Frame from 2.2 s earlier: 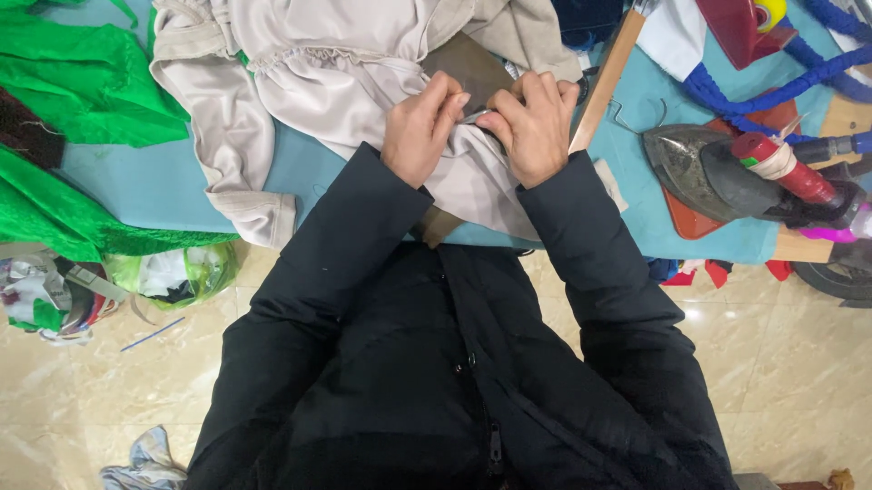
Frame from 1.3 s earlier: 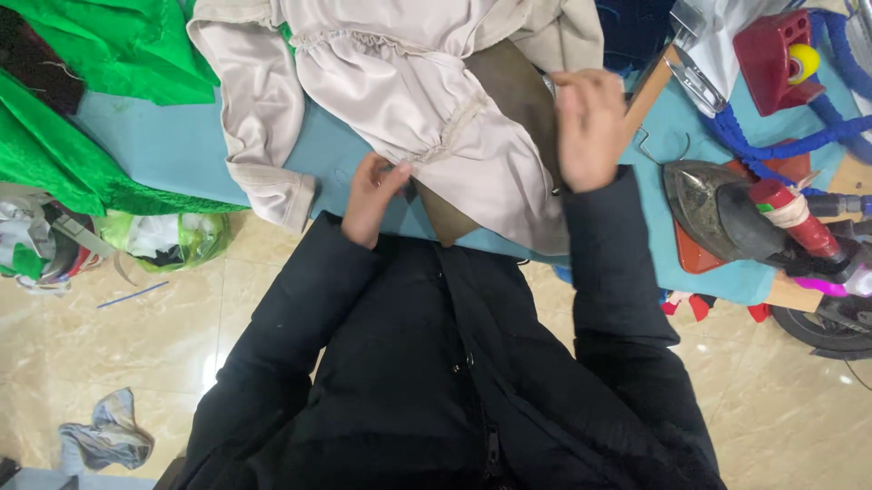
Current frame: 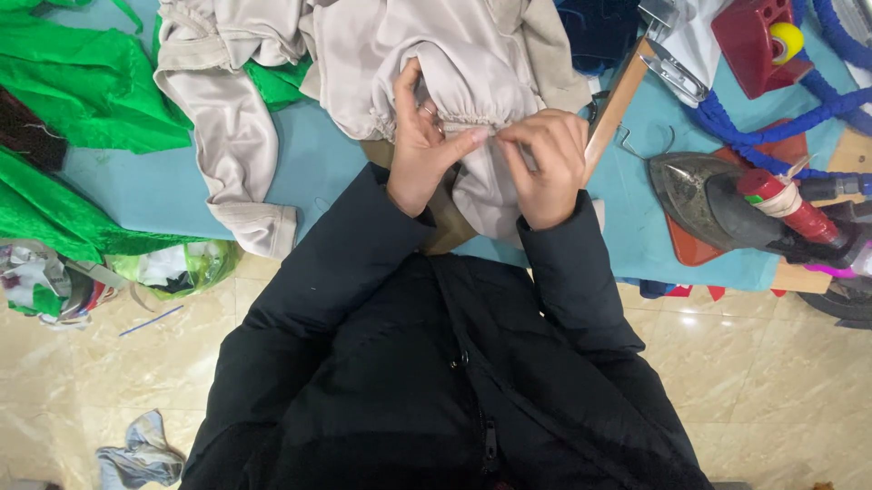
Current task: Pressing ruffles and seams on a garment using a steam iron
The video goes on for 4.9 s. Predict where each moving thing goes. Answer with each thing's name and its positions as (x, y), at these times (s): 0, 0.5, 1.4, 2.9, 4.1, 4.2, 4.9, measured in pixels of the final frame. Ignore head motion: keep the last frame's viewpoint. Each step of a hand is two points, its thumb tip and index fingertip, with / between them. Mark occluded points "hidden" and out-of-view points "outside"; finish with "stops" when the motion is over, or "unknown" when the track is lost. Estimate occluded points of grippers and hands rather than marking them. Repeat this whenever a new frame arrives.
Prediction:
metal thread snips: (677, 76) (677, 76) (680, 86) (507, 159) (504, 156) (504, 157) (532, 152)
left hand: (480, 130)/(422, 58) (474, 125)/(420, 59) (482, 141)/(451, 85) (480, 148)/(458, 108) (482, 154)/(459, 112) (483, 155)/(458, 112) (465, 143)/(449, 92)
right hand: (500, 130)/(503, 135) (498, 128)/(502, 127) (659, 80)/(656, 75) (501, 167)/(486, 130) (498, 167)/(491, 131) (499, 168)/(491, 132) (525, 159)/(520, 124)

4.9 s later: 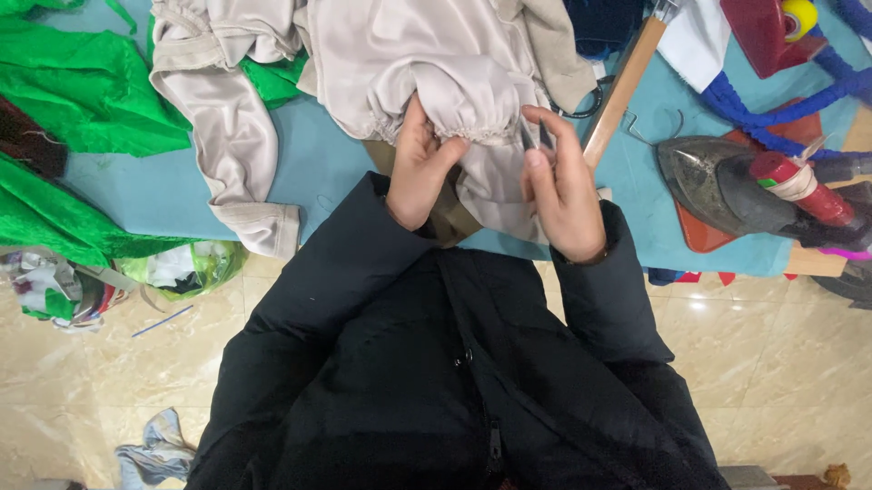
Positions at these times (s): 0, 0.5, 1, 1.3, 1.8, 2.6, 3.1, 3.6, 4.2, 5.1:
metal thread snips: (537, 143) (533, 169) (543, 157) (538, 169) (521, 168) (510, 154) (513, 154) (516, 156) (539, 148) (564, 129)
left hand: (467, 136)/(450, 84) (505, 159)/(484, 116) (482, 148)/(462, 105) (485, 141)/(454, 89) (490, 147)/(432, 94) (495, 149)/(436, 92) (496, 152)/(442, 93) (494, 149)/(440, 87) (493, 150)/(439, 87) (476, 155)/(387, 111)
right hand: (530, 151)/(524, 114) (512, 145)/(513, 143) (523, 151)/(526, 116) (513, 144)/(515, 145) (506, 156)/(499, 149) (506, 164)/(505, 131) (508, 164)/(504, 132) (514, 165)/(503, 133) (495, 149)/(508, 135) (539, 127)/(537, 140)

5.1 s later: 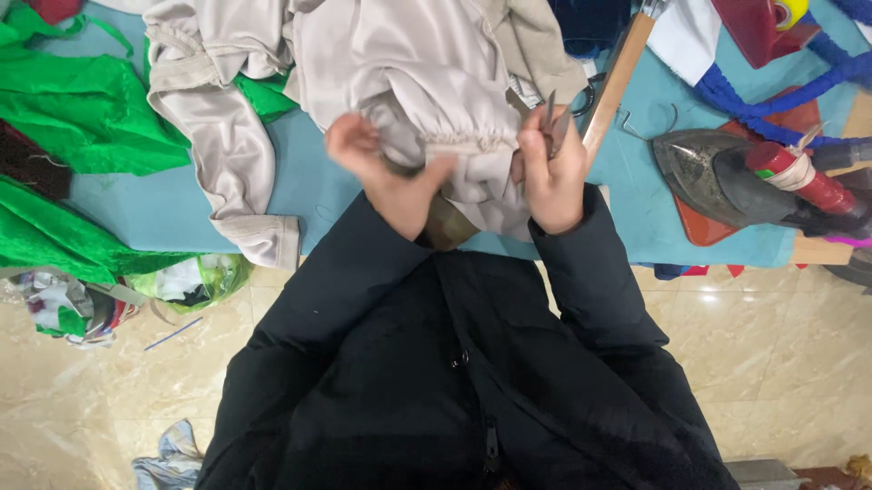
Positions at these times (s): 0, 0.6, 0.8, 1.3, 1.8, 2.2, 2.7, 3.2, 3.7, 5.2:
pale pink ruffled garment: (395, 82) (389, 83) (388, 81) (390, 81) (387, 81) (389, 81) (385, 77) (386, 77) (386, 77) (376, 62)
metal thread snips: (553, 129) (532, 151) (613, 126) (529, 146) (612, 132) (523, 159) (546, 137) (598, 129) (543, 159) (560, 122)
left hand: (467, 159)/(377, 119) (484, 162)/(480, 161) (489, 158)/(476, 159) (491, 154)/(482, 157) (479, 155)/(472, 149) (485, 173)/(458, 140) (483, 171)/(478, 150) (470, 165)/(456, 125) (478, 174)/(475, 163) (449, 134)/(435, 102)
right hand: (528, 128)/(527, 141) (531, 134)/(530, 135) (581, 113)/(577, 117) (494, 149)/(499, 155) (611, 124)/(578, 143) (482, 155)/(486, 157) (517, 137)/(512, 147) (572, 114)/(572, 107) (506, 151)/(516, 174) (519, 113)/(538, 141)

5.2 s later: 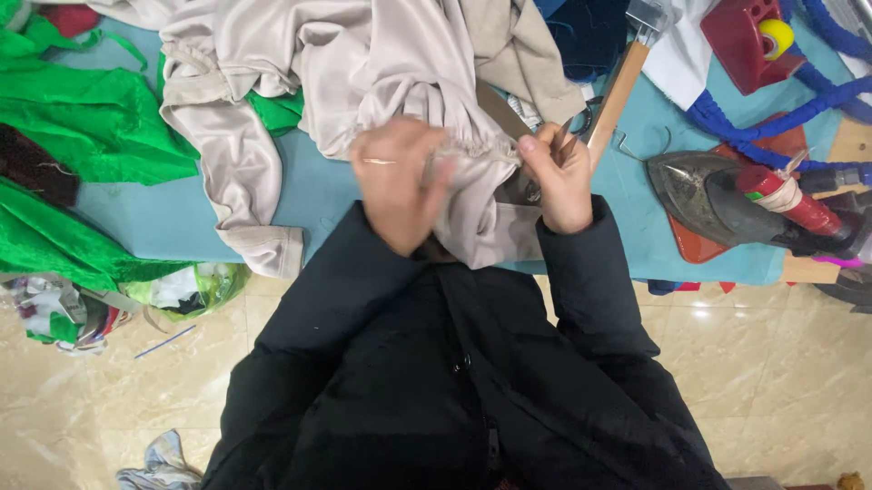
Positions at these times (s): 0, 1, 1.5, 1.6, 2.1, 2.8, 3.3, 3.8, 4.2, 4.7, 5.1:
pale pink ruffled garment: (388, 84) (385, 90) (386, 89) (386, 89) (390, 92) (384, 100) (370, 99) stops
metal thread snips: (561, 144) (600, 133) (796, 178) (784, 177) (722, 173) (630, 168) (484, 159) (488, 153) (486, 159) (497, 160) (501, 160)
left hand: (457, 154)/(445, 124) (461, 158)/(446, 148) (389, 144)/(397, 107) (399, 149)/(398, 103) (388, 145)/(383, 140) (387, 71)/(374, 56) (462, 163)/(442, 121) (464, 174)/(442, 123) (471, 166)/(443, 123) (426, 141)/(433, 134) (423, 148)/(419, 146)
right hand: (522, 134)/(540, 162) (563, 123)/(582, 145) (868, 161)/(826, 184) unknown

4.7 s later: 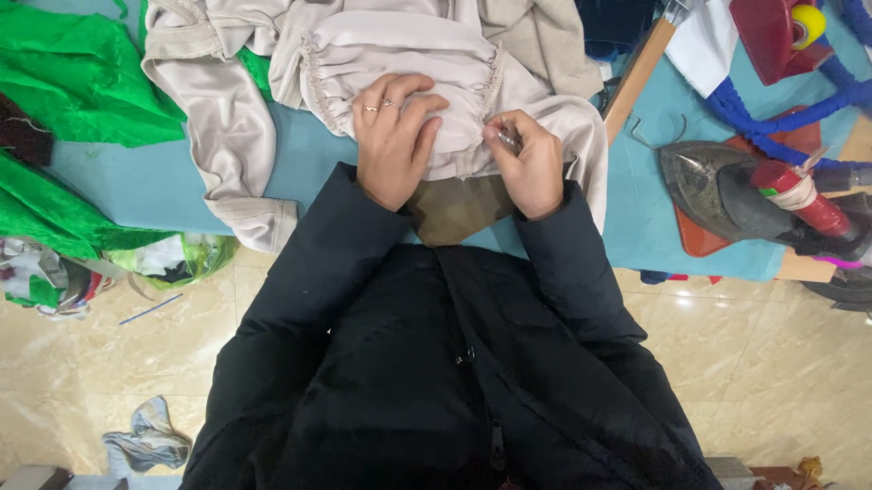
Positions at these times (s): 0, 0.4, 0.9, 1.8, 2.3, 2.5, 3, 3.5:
metal thread snips: (508, 139) (512, 139) (520, 161) (560, 116) (552, 116) (549, 114) (551, 111) (554, 109)
left hand: (436, 115)/(444, 107) (431, 121)/(428, 119) (384, 109)/(365, 92) (495, 108)/(495, 105) (493, 99)/(482, 130) (487, 91)/(472, 130) (488, 88)/(473, 120) (483, 96)/(491, 92)
right hand: (488, 131)/(490, 134) (493, 128)/(494, 134) (494, 152)/(493, 155) (527, 106)/(528, 109) (521, 109)/(521, 112) (519, 106)/(518, 115) (522, 100)/(520, 107) (529, 95)/(526, 104)

